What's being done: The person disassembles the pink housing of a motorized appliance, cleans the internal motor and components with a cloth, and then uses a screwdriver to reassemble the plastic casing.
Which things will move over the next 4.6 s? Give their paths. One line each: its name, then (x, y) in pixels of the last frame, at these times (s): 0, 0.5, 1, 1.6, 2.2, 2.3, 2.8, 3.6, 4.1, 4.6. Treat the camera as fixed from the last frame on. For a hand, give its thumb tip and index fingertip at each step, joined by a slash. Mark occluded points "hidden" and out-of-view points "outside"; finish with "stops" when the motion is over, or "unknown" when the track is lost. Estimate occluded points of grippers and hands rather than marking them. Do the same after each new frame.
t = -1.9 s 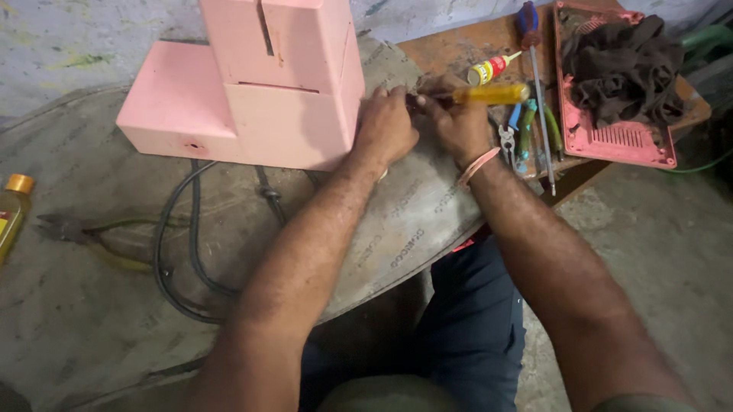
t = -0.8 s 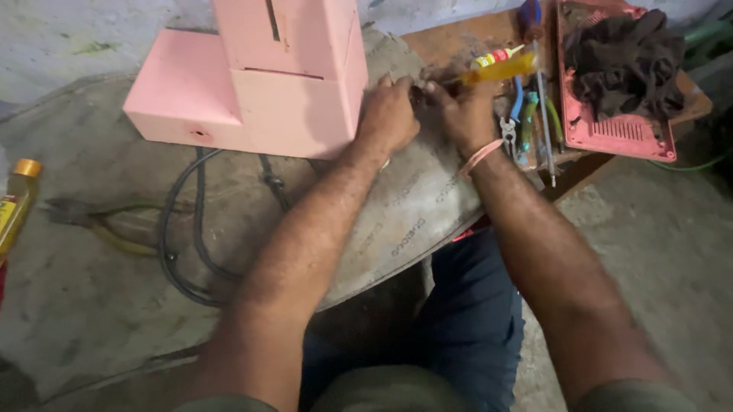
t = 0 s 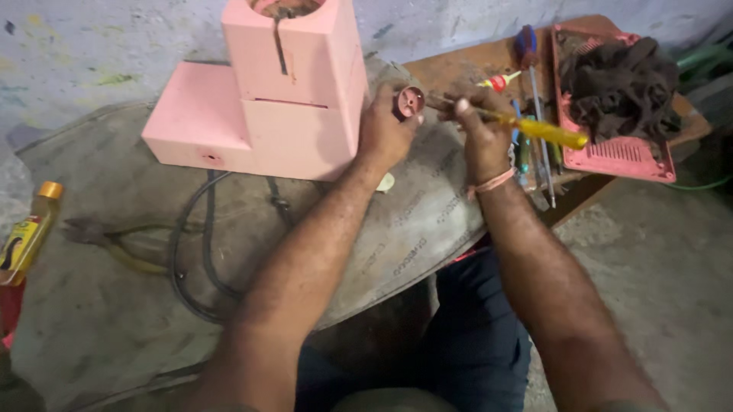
yellow-handled screwdriver: (518, 122) (482, 141) (504, 118) (506, 114) (515, 103) (512, 108) (438, 91) (438, 91) (451, 133) (493, 67)
small round pink knob: (410, 102) (415, 101) (412, 104) (412, 105) (413, 106) (412, 106) (396, 96) (421, 101) (411, 107) (403, 104)
left hand: (419, 117)/(402, 89) (410, 96)/(410, 88) (409, 97)/(419, 84) (410, 99)/(419, 87) (411, 104)/(417, 90) (412, 104)/(418, 88) (395, 100)/(394, 78) (418, 102)/(421, 78) (406, 100)/(410, 87) (396, 94)/(403, 75)
right hand: (461, 104)/(457, 98) (428, 113)/(434, 107) (441, 108)/(443, 112) (447, 105)/(446, 107) (455, 98)/(450, 107) (451, 101)/(449, 109) (414, 159)/(436, 109) (300, 308)/(294, 277) (462, 142)/(464, 133) (462, 100)/(468, 77)

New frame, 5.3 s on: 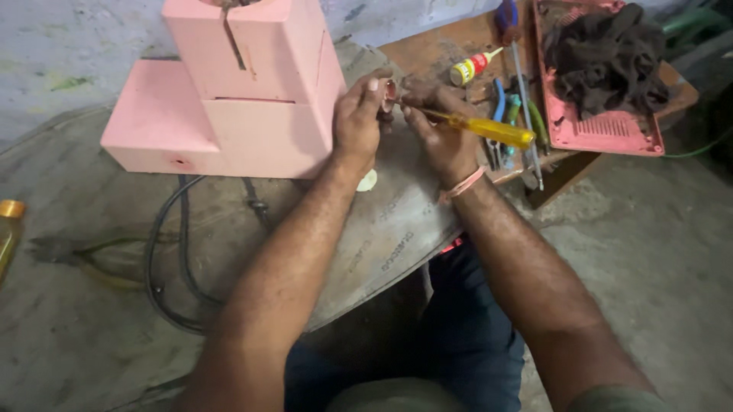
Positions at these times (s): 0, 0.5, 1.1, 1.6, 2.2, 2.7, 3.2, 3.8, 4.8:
yellow-handled screwdriver: (467, 124) (482, 117) (479, 115) (481, 123) (484, 123) (476, 101) (470, 111) (472, 100) (521, 98)
left hand: (376, 82)/(391, 75) (382, 84)/(396, 72) (379, 85)/(392, 72) (377, 87)/(393, 71) (368, 84)/(383, 74) (367, 80)/(384, 74) (367, 80)/(386, 84) (370, 81)/(385, 89) (405, 121)/(398, 113)
right hand: (408, 111)/(412, 102) (415, 109)/(418, 102) (415, 106)/(416, 93) (415, 104)/(416, 100) (416, 109)/(413, 103) (404, 109)/(402, 108) (404, 104)/(407, 103) (403, 106)/(405, 102) (474, 79)/(459, 89)

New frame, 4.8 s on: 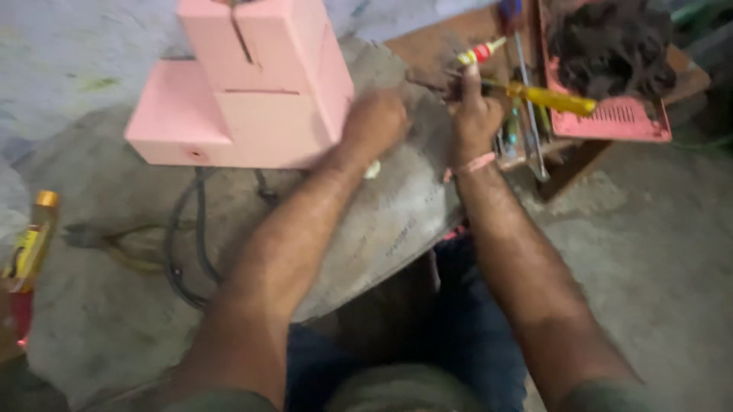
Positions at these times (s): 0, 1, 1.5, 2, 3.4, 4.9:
yellow-handled screwdriver: (522, 93) (469, 89) (499, 119) (482, 110) (484, 87) (517, 93)
left hand: (409, 118)/(403, 110) (341, 393)/(371, 348) (386, 87)/(397, 73) (384, 77)/(403, 88) (379, 68)/(401, 98) (370, 78)/(400, 85)
right hand: (476, 75)/(462, 85) (416, 90)/(418, 94) (444, 97)/(442, 82) (419, 103)/(420, 92) (415, 89)/(415, 85) (450, 83)/(440, 84)

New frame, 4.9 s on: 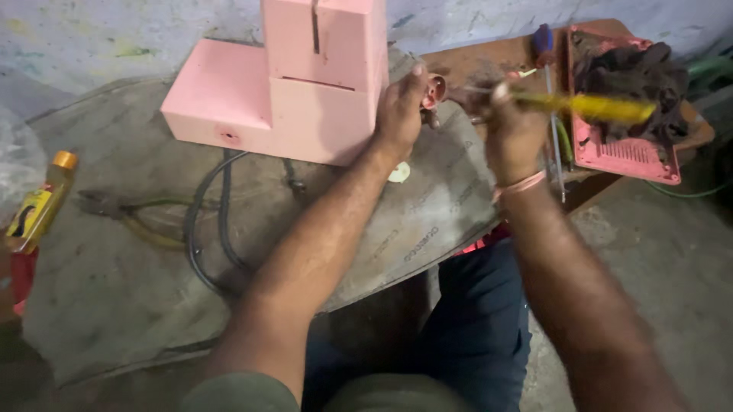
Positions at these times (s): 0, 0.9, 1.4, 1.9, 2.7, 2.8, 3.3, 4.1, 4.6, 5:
yellow-handled screwdriver: (564, 103) (509, 135) (511, 127) (512, 135) (523, 123) (527, 119) (521, 129) (500, 128) (517, 120) (541, 125)
small round pink knob: (432, 92) (441, 92) (440, 95) (436, 101) (434, 106) (435, 106) (428, 101) (430, 97) (435, 92) (448, 83)
left hand: (419, 72)/(444, 83) (433, 75)/(448, 79) (435, 70)/(445, 84) (435, 70)/(444, 91) (425, 67)/(443, 105) (424, 68)/(443, 104) (420, 67)/(437, 96) (416, 70)/(435, 81) (425, 71)/(443, 77) (460, 98)/(447, 43)
right hand: (500, 86)/(488, 86) (454, 107)/(454, 97) (456, 100)/(453, 97) (453, 103)/(454, 99) (467, 102)/(460, 106) (470, 97)/(463, 103) (471, 102)/(465, 105) (445, 112)/(445, 107) (454, 105)/(451, 104) (503, 92)/(494, 96)

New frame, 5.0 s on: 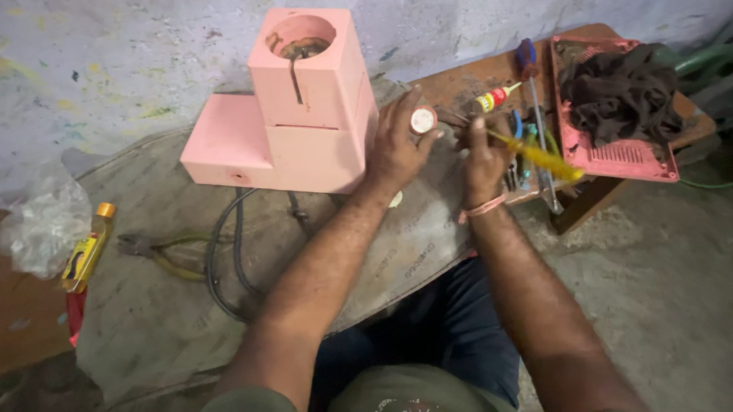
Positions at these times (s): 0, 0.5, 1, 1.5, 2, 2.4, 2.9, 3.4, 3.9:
yellow-handled screwdriver: (520, 148) (515, 146) (505, 156) (454, 179) (390, 112) (373, 57) (383, 106) (397, 94) (430, 17)
pink top cover with round opening: (306, 69) (306, 69) (306, 69) (306, 69) (312, 71) (296, 48) (287, 55) (156, 9) (119, 149)
left hand: (437, 131)/(416, 86) (428, 134)/(429, 120) (423, 132)/(424, 106) (332, 143)/(314, 116) (214, 135)/(193, 152) (211, 173)/(191, 185) (300, 92)/outside (163, 25)/outside (154, 161)/(62, 145)
right hand: (479, 120)/(473, 123) (477, 118)/(467, 119) (481, 121)/(477, 114) (434, 136)/(443, 123) (369, 87)/(359, 83) (327, 74)/(321, 60) (353, 83)/(351, 81) (370, 77)/(367, 69) (369, 27)/(364, 34)

